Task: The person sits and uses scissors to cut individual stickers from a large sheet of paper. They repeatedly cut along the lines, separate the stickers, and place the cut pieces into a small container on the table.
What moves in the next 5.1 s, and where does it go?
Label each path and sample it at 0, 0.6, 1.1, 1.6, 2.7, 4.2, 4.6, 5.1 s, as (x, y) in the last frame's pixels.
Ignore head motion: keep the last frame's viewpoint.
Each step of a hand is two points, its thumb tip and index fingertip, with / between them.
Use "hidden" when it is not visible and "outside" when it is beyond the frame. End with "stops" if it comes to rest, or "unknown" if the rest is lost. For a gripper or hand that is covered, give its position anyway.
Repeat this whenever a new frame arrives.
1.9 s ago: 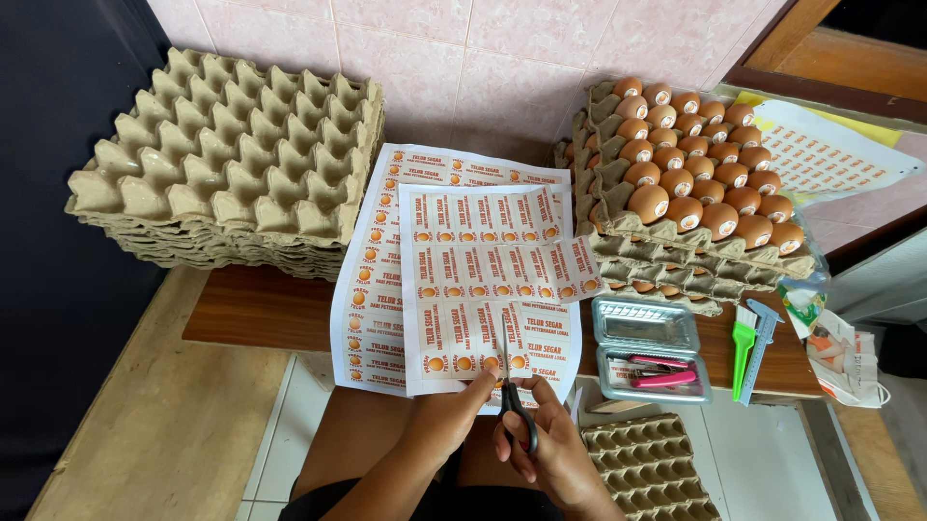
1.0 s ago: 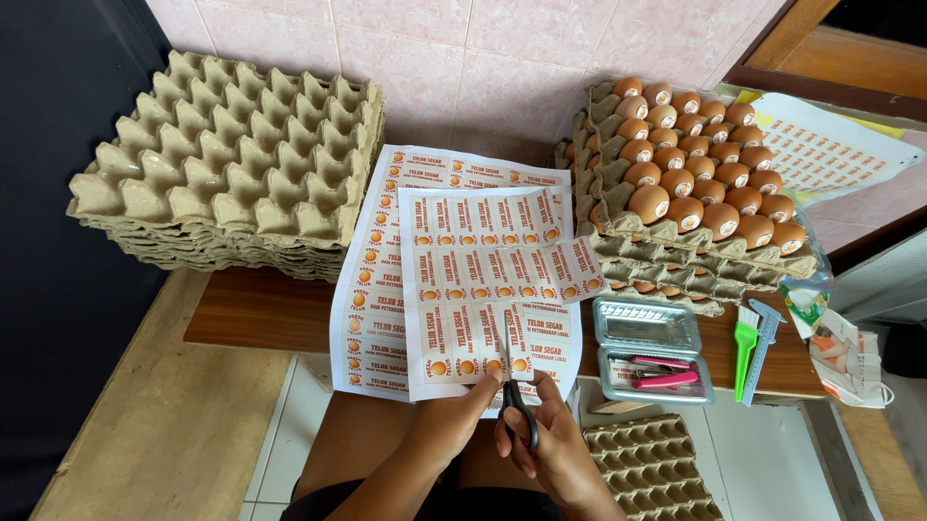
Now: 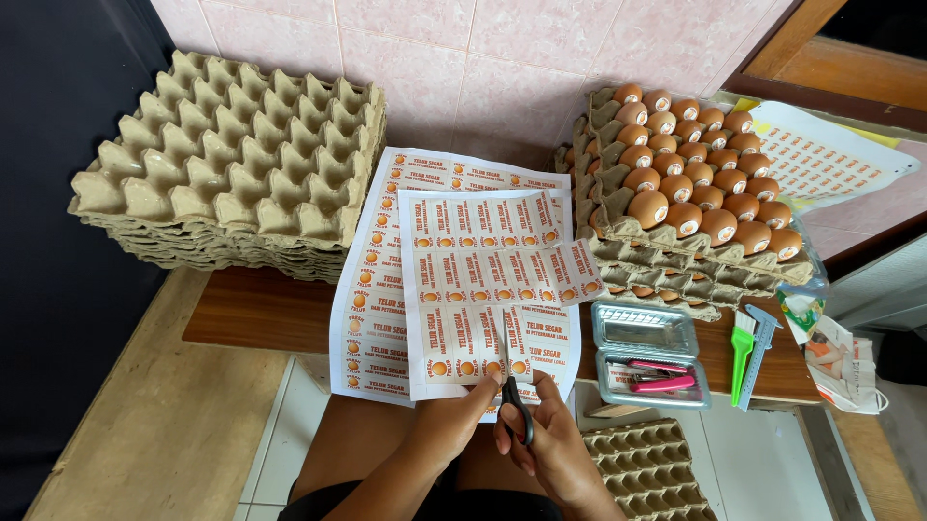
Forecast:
black-handled scissors: (510, 388) (515, 385) (514, 384) (514, 382) (514, 381) (518, 375) stops
partly cut sticker sheet: (485, 284) (489, 287) (489, 288) (489, 288) (490, 290) (495, 295) stops
left hand: (497, 372)/(486, 334) (509, 375)/(507, 368) (501, 375)/(500, 348) (501, 379)/(499, 349) (504, 380)/(505, 390) (508, 385)/(514, 410) (511, 393)/(511, 415) (513, 393)/(513, 402)
right hand: (507, 407)/(504, 378) (512, 401)/(502, 380) (509, 402)/(506, 377) (508, 401)/(504, 374) (508, 396)/(508, 379) (511, 390)/(512, 376) (519, 389)/(511, 371) (523, 386)/(523, 384)

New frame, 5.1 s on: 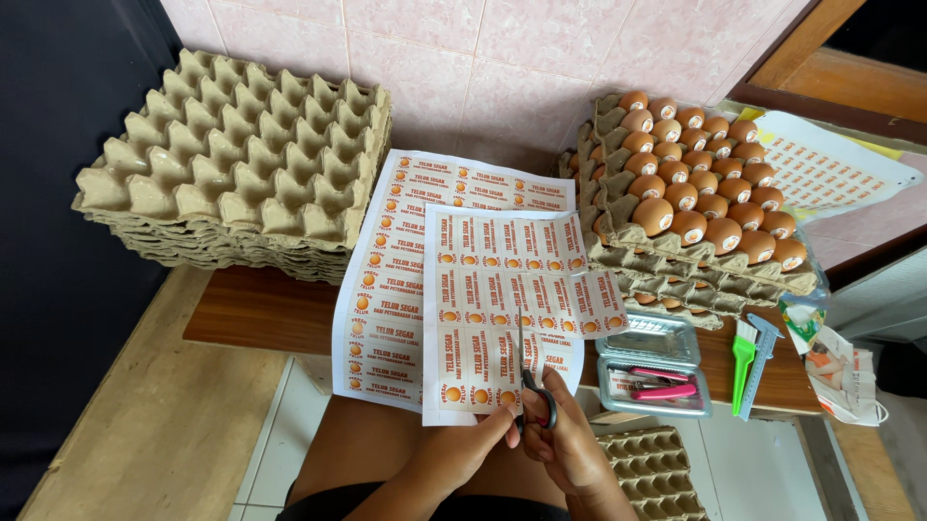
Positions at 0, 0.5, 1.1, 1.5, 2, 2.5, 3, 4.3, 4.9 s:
black-handled scissors: (526, 378) (522, 379) (523, 377) (525, 378) (526, 379) (524, 380) (526, 377) (526, 374) (521, 358)
left hand: (516, 399)/(517, 408) (518, 397)/(521, 407) (517, 400)/(516, 402) (515, 404)/(515, 423) (515, 405)/(515, 387) (515, 406)/(520, 402) (515, 407)/(518, 413) (509, 410)/(517, 405) (514, 391)/(514, 399)
right hand: (525, 392)/(525, 389) (522, 393)/(514, 382) (523, 390)/(514, 370) (521, 395)/(517, 373) (521, 396)/(518, 374) (518, 397)/(519, 374) (524, 393)/(520, 370) (523, 391)/(520, 370) (517, 375)/(517, 358)

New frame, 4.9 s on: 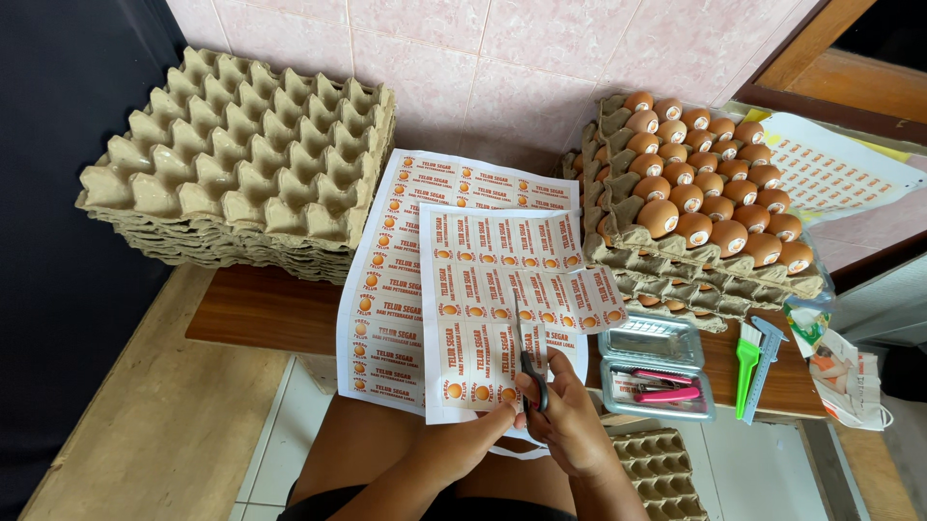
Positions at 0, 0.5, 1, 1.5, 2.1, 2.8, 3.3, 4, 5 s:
black-handled scissors: (526, 360) (520, 320) (514, 315) (516, 312) (514, 314) (522, 314) (513, 299) (503, 293) (510, 301)
partly cut sticker sheet: (504, 300) (499, 270) (493, 265) (492, 266) (490, 267) (499, 252) (489, 242) (498, 225) (498, 225)
single cut sticker: hidden hidden hidden hidden hidden (539, 294) (535, 285) (507, 273) (503, 260)
left hand: (519, 394)/(519, 402) (509, 355)/(515, 332) (498, 356)/(503, 361) (501, 357)/(508, 361) (503, 353)/(511, 351) (498, 339)/(491, 319) (471, 349)/(474, 342) (513, 341)/(512, 318) (473, 260)/(483, 232)
right hand: (521, 378)/(522, 360) (515, 333)/(521, 325) (506, 326)/(514, 323) (512, 324)/(515, 311) (507, 327)/(512, 314) (517, 332)/(545, 280) (514, 336)/(536, 285) (513, 331)/(525, 298) (511, 281)/(522, 260)

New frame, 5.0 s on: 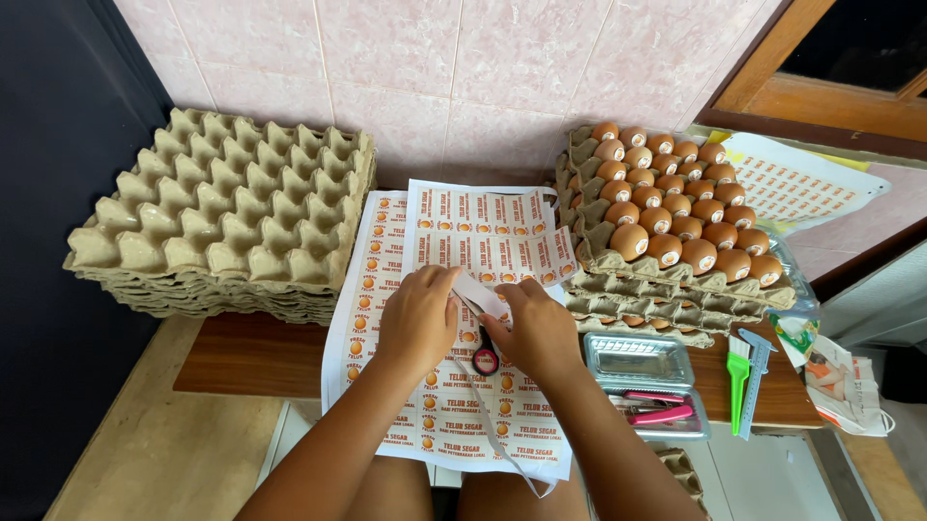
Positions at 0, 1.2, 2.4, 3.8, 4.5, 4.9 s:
single cut sticker: (479, 295) (512, 321) (621, 409) (632, 406) (623, 405) (620, 408)
left hand: (450, 298)/(458, 270) (480, 321)/(489, 309) (646, 445)/(625, 423) (648, 453)/(633, 408) (651, 453)/(629, 411) (694, 495)/(674, 443)
right hand: (489, 316)/(498, 294) (581, 338)/(572, 322) (669, 426)/(655, 385) (681, 406)/(681, 390) (671, 420)/(668, 408) (665, 421)/(664, 407)

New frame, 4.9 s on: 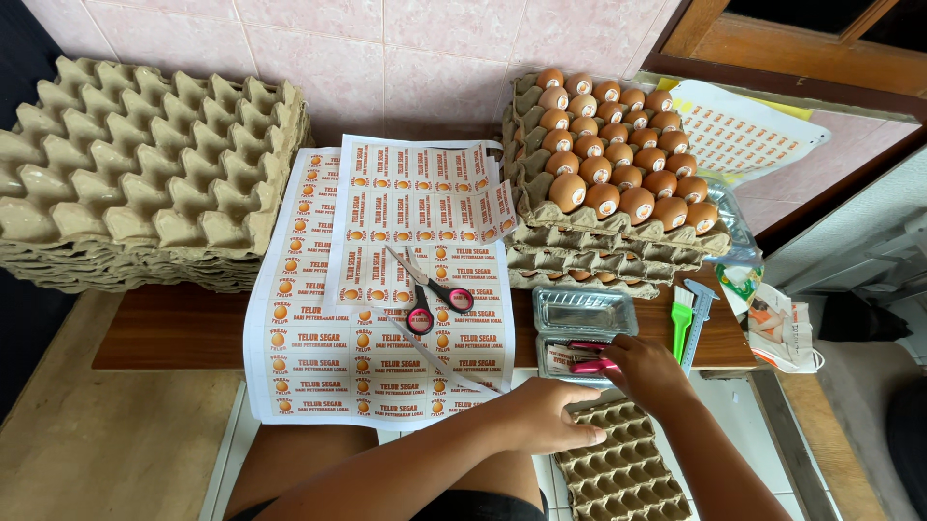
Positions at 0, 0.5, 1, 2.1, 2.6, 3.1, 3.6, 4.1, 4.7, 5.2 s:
black-handled scissors: (424, 288) (424, 288) (402, 291) (509, 400) (508, 356) (486, 254) (495, 252) (509, 306) (450, 375) (446, 376)
partly cut sticker sheet: (416, 214) (416, 214) (416, 214) (354, 259) (350, 263) (350, 263) (352, 268) (359, 295) (350, 283) (351, 272)
left hand: (607, 437)/(598, 390) (353, 320)/(348, 287) (325, 301)/(285, 261) (223, 364)/(202, 327) (383, 352)/(388, 325) (376, 325)/(391, 310) (398, 317)/(415, 320) (454, 319)/(445, 300) (429, 294)/(433, 296) (427, 272)/(428, 273)
right hand: (605, 371)/(605, 358) (570, 343)/(584, 324) (410, 316)/(430, 292) (507, 435)/(517, 380) (490, 378)/(506, 339) (463, 272)/(500, 255) (475, 263)/(495, 258) (487, 320)/(501, 309) (436, 403)/(444, 385) (443, 400)/(428, 378)

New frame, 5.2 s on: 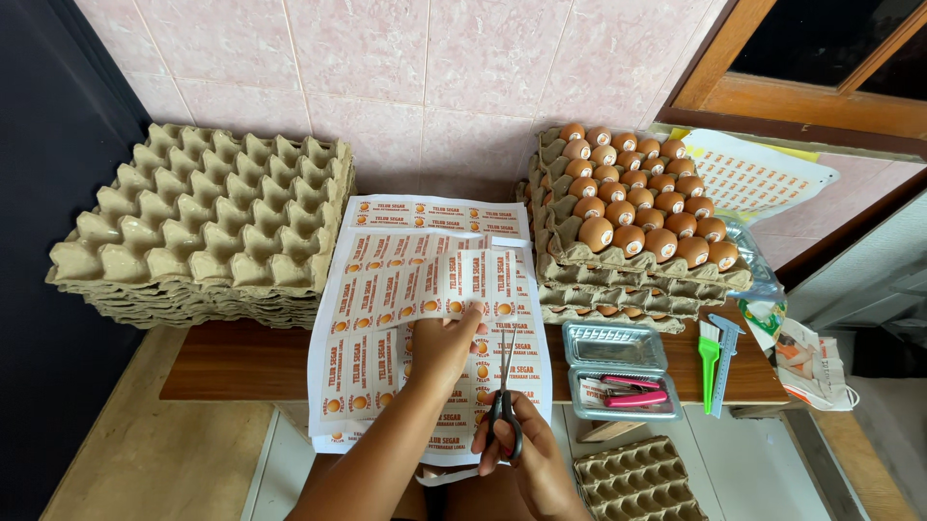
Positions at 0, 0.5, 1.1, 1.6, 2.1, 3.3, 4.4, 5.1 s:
black-handled scissors: (503, 399) (490, 396) (543, 411) (540, 398) (470, 420) (442, 404) (433, 383) (431, 382)
partly cut sticker sheet: (410, 305) (416, 289) (451, 278) (463, 298) (456, 299) (450, 312) (461, 308) (462, 308)
left hand: (479, 305)/(478, 306) (472, 312)/(447, 335) (409, 299)/(394, 300) (389, 297)/(402, 270) (394, 328)/(352, 299) (378, 325)/(377, 307) (395, 331)/(402, 313) (404, 338)/(409, 326)
right hand: (500, 422)/(480, 404) (482, 418)/(474, 404) (536, 446)/(520, 411) (528, 426)/(521, 399) (463, 454)/(463, 427) (442, 437)/(428, 414) (432, 406)/(420, 396) (432, 405)/(418, 397)

